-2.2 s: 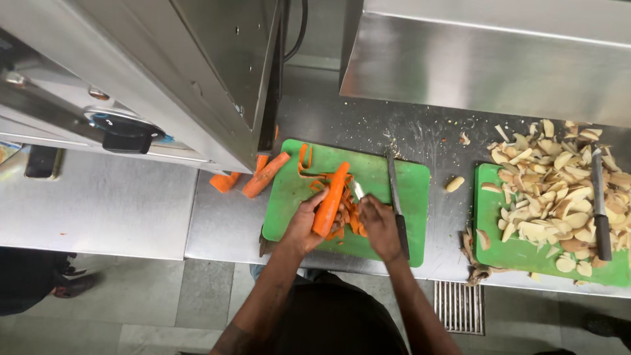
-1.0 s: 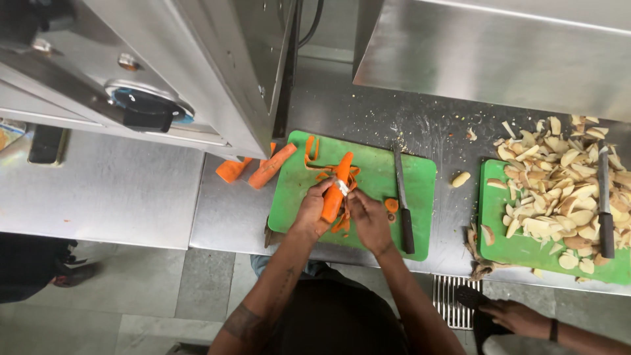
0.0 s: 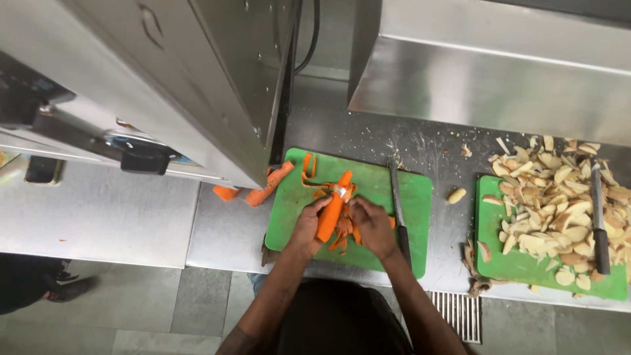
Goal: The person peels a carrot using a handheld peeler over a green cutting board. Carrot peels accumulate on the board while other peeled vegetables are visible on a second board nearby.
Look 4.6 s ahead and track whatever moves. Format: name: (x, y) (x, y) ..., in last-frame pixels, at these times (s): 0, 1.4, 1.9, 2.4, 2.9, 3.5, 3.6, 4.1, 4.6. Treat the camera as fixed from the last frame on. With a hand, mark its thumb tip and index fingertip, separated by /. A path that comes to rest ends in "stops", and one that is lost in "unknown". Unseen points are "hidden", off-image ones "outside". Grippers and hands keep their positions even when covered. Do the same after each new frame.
smooth bright orange carrot: (333, 208) (337, 191) (340, 195) (320, 196) (297, 193) (235, 193) (243, 193) stops
long pale orange carrot: (270, 184) (270, 184) (270, 184) (270, 184) (270, 184) (270, 184) (281, 175) (328, 238) (336, 233)
metal peeler with black handle: (342, 193) (368, 186) (348, 190) (326, 220) (335, 216) (347, 225) (347, 226) (352, 194) (362, 196)
left hand: (327, 196)/(338, 193) (327, 182)/(345, 188) (328, 185)/(342, 191) (310, 183)/(325, 182) (286, 178)/(290, 177) (283, 187)/(272, 186) (281, 185)/(272, 183) (322, 230)/(336, 219) (330, 223)/(347, 226)
right hand: (355, 206)/(352, 211) (374, 197)/(369, 212) (358, 202)/(359, 211) (337, 229)/(336, 241) (343, 227)/(340, 242) (355, 236)/(350, 250) (356, 238)/(352, 250) (363, 206)/(360, 215) (371, 206)/(370, 221)

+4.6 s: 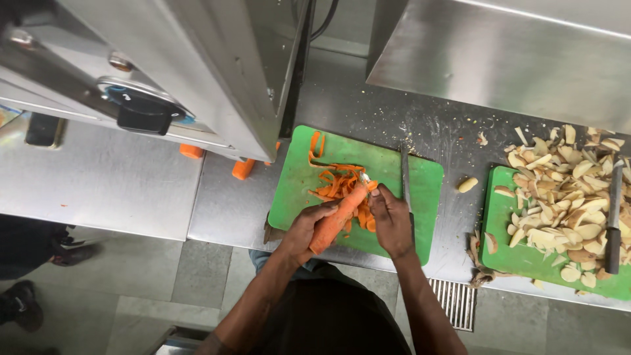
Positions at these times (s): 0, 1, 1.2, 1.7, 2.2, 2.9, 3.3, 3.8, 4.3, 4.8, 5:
long pale orange carrot: (338, 217) (336, 189) (336, 181) (332, 215) (336, 209) (327, 181) (332, 206) (328, 201) (326, 191) (329, 209) (330, 211)
metal peeler with black handle: (367, 180) (331, 211) (336, 203) (356, 175) (343, 194) (342, 200) (355, 171) (331, 202) (351, 193) (353, 174) (340, 192)
left hand: (331, 207)/(348, 210) (329, 175)/(342, 174) (328, 170)/(346, 168) (329, 205)/(344, 196) (330, 195)/(338, 196) (318, 168)/(330, 165) (323, 199)/(334, 191) (326, 186)/(335, 180) (316, 180)/(328, 174) (325, 201)/(336, 187) (326, 197)/(336, 187)
right hand: (375, 192)/(373, 207) (340, 222)/(336, 228) (346, 216)/(337, 220) (363, 188)/(362, 198) (351, 209)/(345, 220) (352, 219)/(345, 217) (361, 182)/(357, 188) (339, 214)/(333, 220) (357, 204)/(353, 217) (359, 185)/(354, 192) (347, 203)/(341, 209)

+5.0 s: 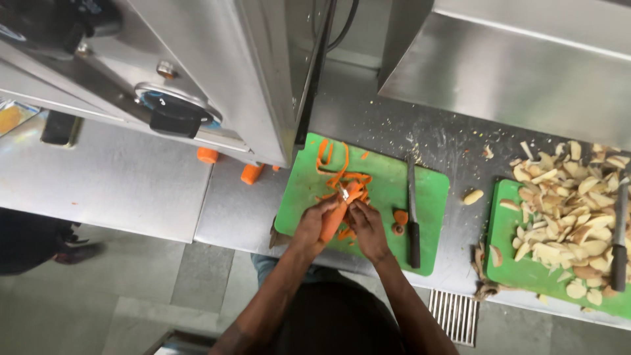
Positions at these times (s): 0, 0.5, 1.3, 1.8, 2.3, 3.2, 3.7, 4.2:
long pale orange carrot: (337, 213) (337, 190) (332, 211) (340, 204) (324, 180) (335, 216) (335, 215) (334, 179)
metal peeler with black handle: (346, 195) (331, 213) (357, 177) (345, 198) (325, 213) (366, 177) (353, 192) (316, 222)
left hand: (332, 199)/(343, 190) (328, 181)/(338, 182) (326, 205)/(335, 202) (332, 191)/(340, 190) (316, 170)/(328, 169) (331, 207)/(339, 206) (332, 202)/(343, 202) (324, 166)/(335, 169)
right hand: (353, 206)/(347, 213) (340, 224)/(335, 231) (367, 190)/(362, 197) (350, 214)/(343, 222) (336, 226)/(334, 237) (372, 191)/(365, 200) (360, 205)/(353, 211) (325, 232)/(324, 243)

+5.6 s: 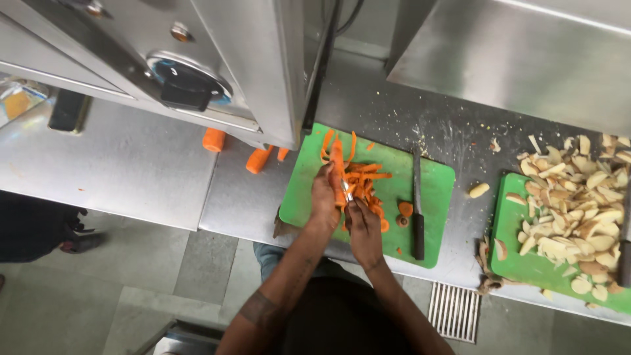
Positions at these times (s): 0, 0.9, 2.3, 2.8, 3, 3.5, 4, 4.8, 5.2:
long pale orange carrot: (338, 174) (346, 205) (336, 184) (335, 181) (336, 185) (339, 182) (339, 201) (336, 173) (335, 182)
metal peeler with black handle: (347, 191) (368, 162) (356, 187) (338, 197) (339, 201) (365, 178) (348, 176) (343, 187) (350, 185)
left hand: (328, 160)/(344, 158) (340, 190)/(357, 191) (330, 172)/(343, 172) (326, 172)/(338, 171) (325, 174)/(333, 172) (332, 172)/(342, 171) (334, 187)/(344, 186) (331, 165)/(340, 166) (327, 169)/(340, 168)
right hand: (351, 203)/(344, 212) (377, 174)/(374, 185) (363, 198)/(362, 214) (346, 206)/(341, 215) (347, 213)/(344, 224) (372, 190)/(368, 202) (361, 190)/(357, 196) (354, 197)/(353, 209) (359, 200)/(356, 201)

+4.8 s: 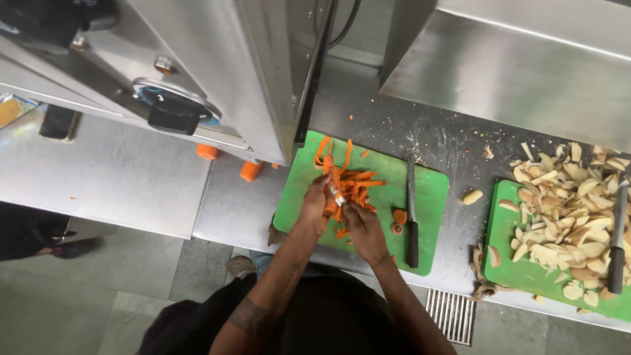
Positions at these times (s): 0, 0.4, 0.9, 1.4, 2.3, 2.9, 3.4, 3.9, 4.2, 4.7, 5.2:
long pale orange carrot: (331, 183) (330, 192) (339, 204) (341, 212) (337, 187) (338, 208) (335, 209) (333, 187) (338, 192) (340, 198) (322, 180)
metal peeler with black handle: (338, 197) (345, 196) (370, 179) (365, 176) (342, 209) (367, 181) (343, 193) (330, 215) (353, 194) (342, 199) (335, 212)
left hand: (326, 176)/(335, 176) (322, 180)/(335, 178) (333, 193)/(345, 191) (338, 202)/(352, 203) (327, 179)/(336, 175) (331, 197)/(344, 195) (334, 194)/(342, 192) (326, 178)/(343, 175) (333, 181)/(345, 182) (334, 183)/(343, 182) (314, 174)/(321, 171)
right hand: (348, 208)/(348, 220) (354, 211)/(351, 212) (375, 190)/(369, 203) (374, 188)/(370, 197) (348, 221)/(341, 230) (372, 188)/(369, 200) (354, 206)/(351, 208) (340, 227)/(335, 235) (360, 207)/(359, 221) (348, 212)/(343, 218) (345, 225)/(340, 237)

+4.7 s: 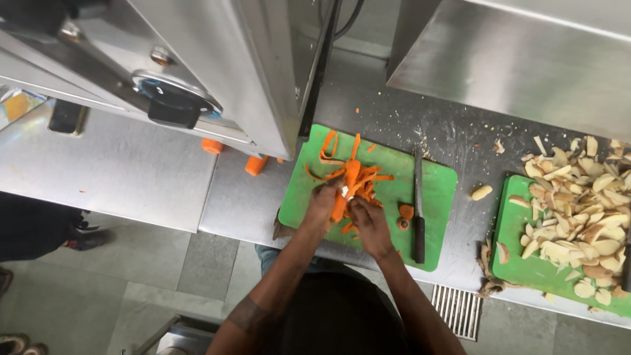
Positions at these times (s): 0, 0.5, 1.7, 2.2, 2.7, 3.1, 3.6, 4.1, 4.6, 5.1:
long pale orange carrot: (344, 192) (327, 174) (260, 173) stops
thick tapered carrot: (283, 156) (283, 156) (283, 156) (310, 116) (337, 169) (345, 239) (348, 254) (346, 247) (350, 246) (353, 235)
metal peeler with black handle: (346, 193) (339, 206) (412, 178) (402, 192) (405, 188) (375, 192) (374, 199) (372, 197) (376, 199) (374, 208)
left hand: (338, 176)/(348, 176) (318, 167)/(325, 164) (325, 168)/(312, 145) (306, 135)/(298, 131) (307, 167)/(302, 148) (332, 207)/(345, 209) (342, 232)/(353, 212) (345, 229)/(358, 218) (349, 228)/(363, 219) (352, 215)/(364, 214)
right hand: (353, 207)/(347, 212) (349, 219)/(344, 231) (414, 189)/(418, 182) (407, 214)/(404, 205) (407, 210)/(402, 202) (384, 205)/(369, 216) (383, 210)/(377, 226) (383, 209)/(380, 221) (384, 212)/(384, 225) (380, 220)/(380, 234)

